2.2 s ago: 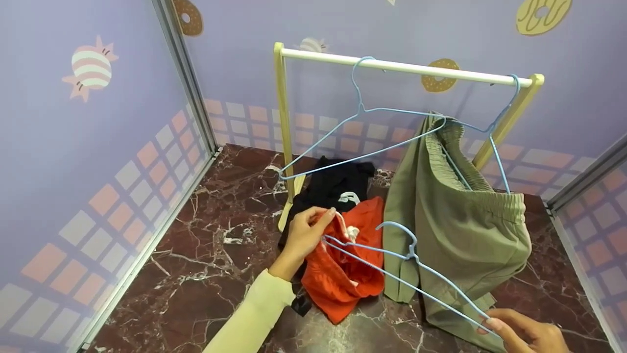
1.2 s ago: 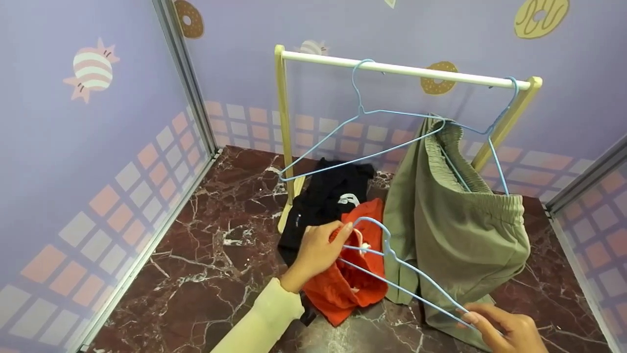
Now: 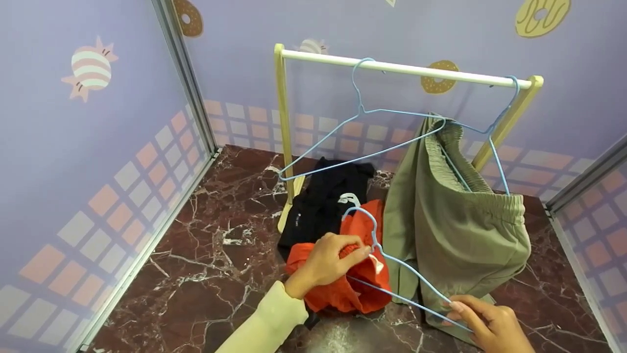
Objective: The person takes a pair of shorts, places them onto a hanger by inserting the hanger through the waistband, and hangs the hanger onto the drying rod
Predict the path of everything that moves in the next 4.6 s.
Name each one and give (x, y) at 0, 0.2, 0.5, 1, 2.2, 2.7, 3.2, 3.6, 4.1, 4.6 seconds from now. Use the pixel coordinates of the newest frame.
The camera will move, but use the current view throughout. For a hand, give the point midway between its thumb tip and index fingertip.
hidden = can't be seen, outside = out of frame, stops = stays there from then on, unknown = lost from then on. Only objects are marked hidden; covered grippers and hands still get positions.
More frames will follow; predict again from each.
orange shorts: (343, 277) (342, 281) (343, 281) (347, 283) (350, 275) (352, 275) (355, 276) (359, 279) (365, 281) (370, 284)
light blue wire hanger: (377, 259) (376, 259) (373, 260) (369, 263) (364, 248) (365, 248) (364, 248) (354, 246) (347, 241) (342, 243)
left hand: (361, 250) (364, 254) (364, 254) (370, 259) (350, 239) (348, 237) (343, 237) (336, 233) (329, 230) (329, 234)
right hand: (449, 298) (448, 298) (445, 297) (440, 297) (407, 286) (391, 276) (394, 283) (413, 276) (437, 271) (454, 266)

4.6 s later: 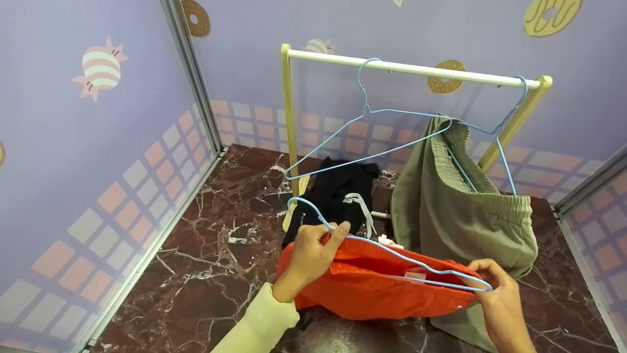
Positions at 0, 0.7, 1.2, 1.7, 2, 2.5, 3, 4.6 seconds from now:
orange shorts: (374, 284) (374, 281) (371, 282) (363, 281) (363, 280) (361, 282) (363, 286) (372, 294)
light blue wire hanger: (347, 242) (349, 244) (350, 246) (355, 248) (354, 245) (353, 246) (361, 253) (396, 260)
left hand: (334, 234) (336, 241) (344, 244) (351, 247) (346, 243) (347, 245) (355, 253) (337, 238)
right hand: (459, 267) (472, 263) (464, 265) (441, 265) (433, 271) (425, 276) (413, 290) (452, 308)

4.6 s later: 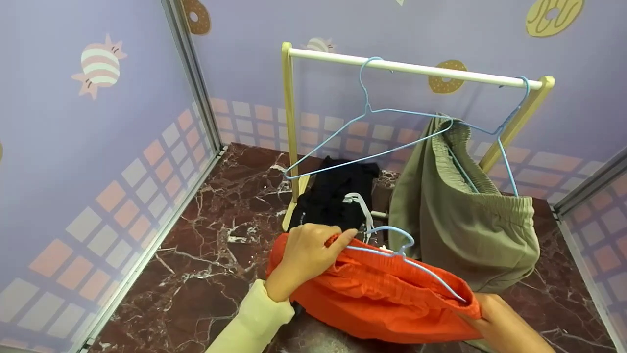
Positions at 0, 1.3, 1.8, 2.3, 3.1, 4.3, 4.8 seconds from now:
orange shorts: (372, 294) (389, 299) (403, 290) (419, 279) (430, 263) (437, 262) (435, 253)
light blue wire hanger: (397, 261) (412, 256) (443, 244) (467, 232) (486, 214) (488, 213) (484, 203)
light blue wire hanger: (369, 127) (369, 127) (369, 127) (369, 127) (377, 134) (369, 132) (340, 121)
left hand: (337, 238) (337, 207) (312, 164) (306, 154) (322, 168) (311, 170) (290, 169)
right hand: (452, 308) (471, 315) (496, 319) (509, 316) (506, 303) (511, 303) (503, 292)

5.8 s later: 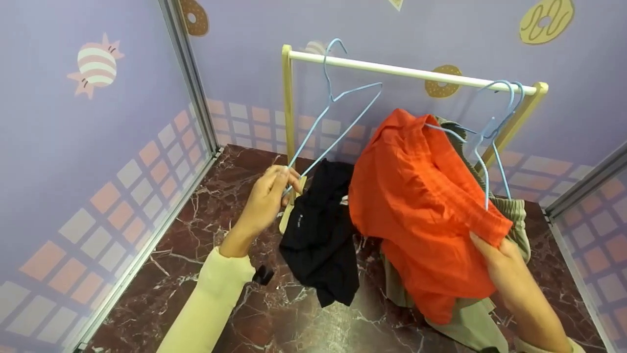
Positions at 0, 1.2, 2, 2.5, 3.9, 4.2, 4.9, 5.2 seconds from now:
orange shorts: (423, 206) (411, 192) (408, 198) stops
light blue wire hanger: (476, 144) (443, 128) stops
light blue wire hanger: (334, 117) (314, 176) (298, 182) (293, 181) (310, 188) (334, 188) (369, 193) (364, 194)
left hand: (290, 178) (273, 235) (263, 243) (259, 243) (284, 255) (307, 257) (342, 269) (350, 268)
right hand: (461, 227) (433, 195) (431, 199) (435, 205) (350, 224) (340, 229) (336, 236) (337, 239)

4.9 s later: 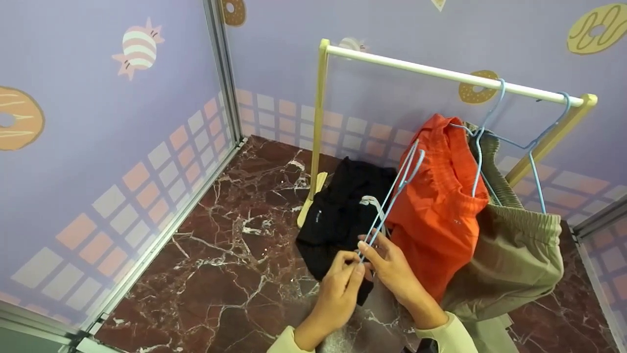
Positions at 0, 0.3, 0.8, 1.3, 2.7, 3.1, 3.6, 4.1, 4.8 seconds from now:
light blue wire hanger: (395, 194) (389, 194) (405, 198) (418, 203) (438, 221) (416, 225) (413, 232) (399, 251) (368, 266)
black shorts with white drawstring: (343, 222) (343, 222) (343, 222) (343, 222) (351, 224) (351, 226) (350, 232) (346, 234) (344, 239)
left hand: (362, 267) (370, 267) (358, 243) (340, 213) (311, 210) (307, 202) (308, 194) (314, 183) (329, 183)
right hand: (357, 234) (359, 237) (378, 232) (393, 240) (411, 256) (409, 259) (410, 265) (408, 285) (397, 298)

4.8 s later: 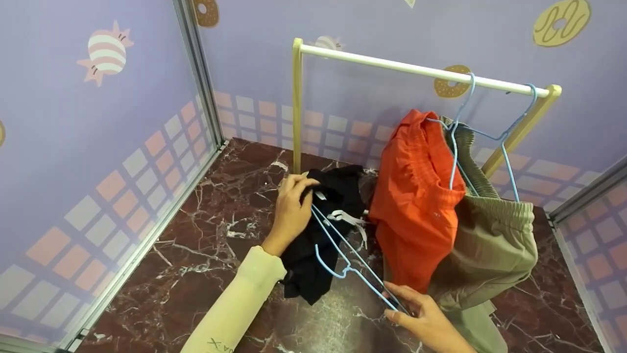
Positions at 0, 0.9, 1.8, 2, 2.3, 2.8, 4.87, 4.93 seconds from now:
light blue wire hanger: (353, 263) (353, 257) (359, 255) (358, 254) (358, 257) (347, 244) (331, 231) (330, 232)
black shorts with white drawstring: (315, 238) (318, 238) (326, 230) (326, 231) (325, 231) (328, 238) (344, 253) (342, 255)
left hand: (310, 182) (329, 211) (348, 234) (351, 243) (358, 248) (343, 229) (320, 205) (318, 205)
right hand: (382, 293) (381, 283) (381, 282) (380, 283) (378, 281) (384, 267) unknown

